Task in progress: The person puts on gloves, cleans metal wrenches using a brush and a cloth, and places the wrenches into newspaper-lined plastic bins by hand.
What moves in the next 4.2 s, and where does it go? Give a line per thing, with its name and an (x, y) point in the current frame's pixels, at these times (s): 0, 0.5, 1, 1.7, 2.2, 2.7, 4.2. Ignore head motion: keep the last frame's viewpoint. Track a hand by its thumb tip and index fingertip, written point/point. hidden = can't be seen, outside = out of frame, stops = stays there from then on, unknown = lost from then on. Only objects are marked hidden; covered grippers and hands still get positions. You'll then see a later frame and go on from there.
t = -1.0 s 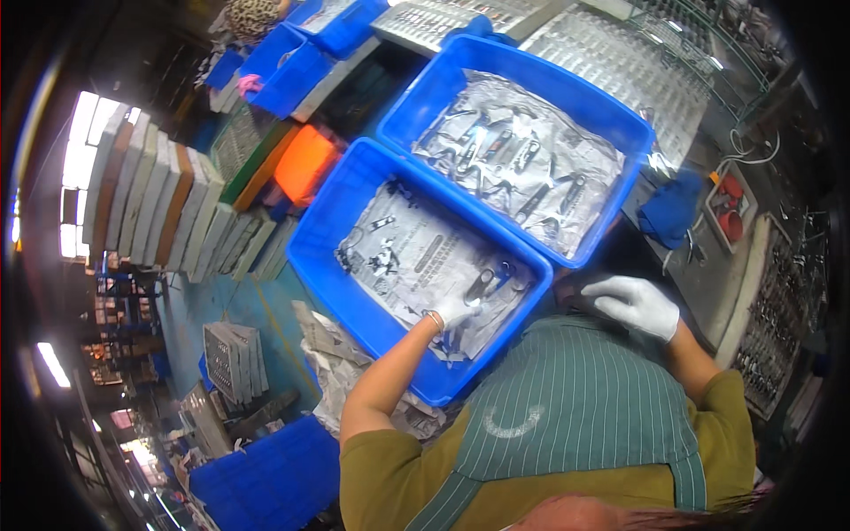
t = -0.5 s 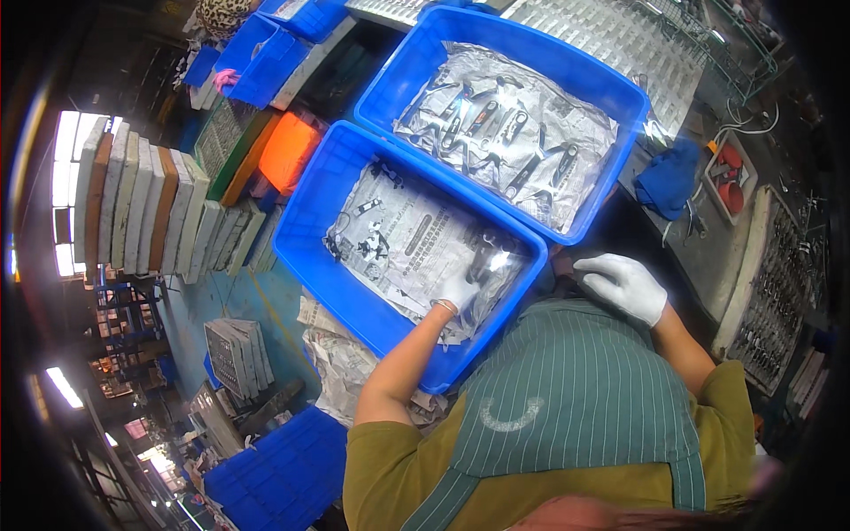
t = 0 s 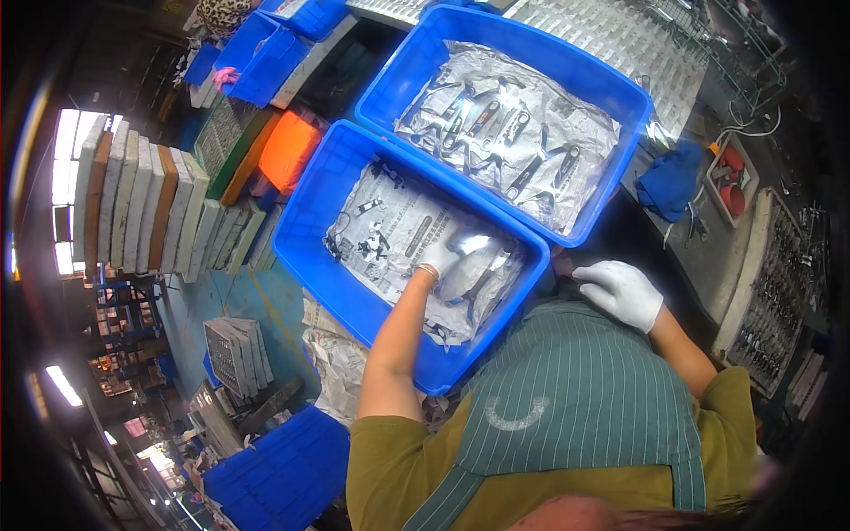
flat metal wrench: (448, 236) (430, 225) (421, 238) stops
left hand: (456, 255)/(456, 237) (428, 228)/(427, 225) (474, 256)/(466, 246) (455, 262)/(453, 264) (480, 262)/(484, 260) (462, 252)/(451, 239) (653, 143)/(634, 131)
right hand: (589, 293)/(584, 277) (583, 291)/(579, 276) (580, 290)/(575, 277) (581, 287)/(577, 272) (584, 284)/(579, 269) (591, 291)/(589, 278) (678, 229)/(683, 211)

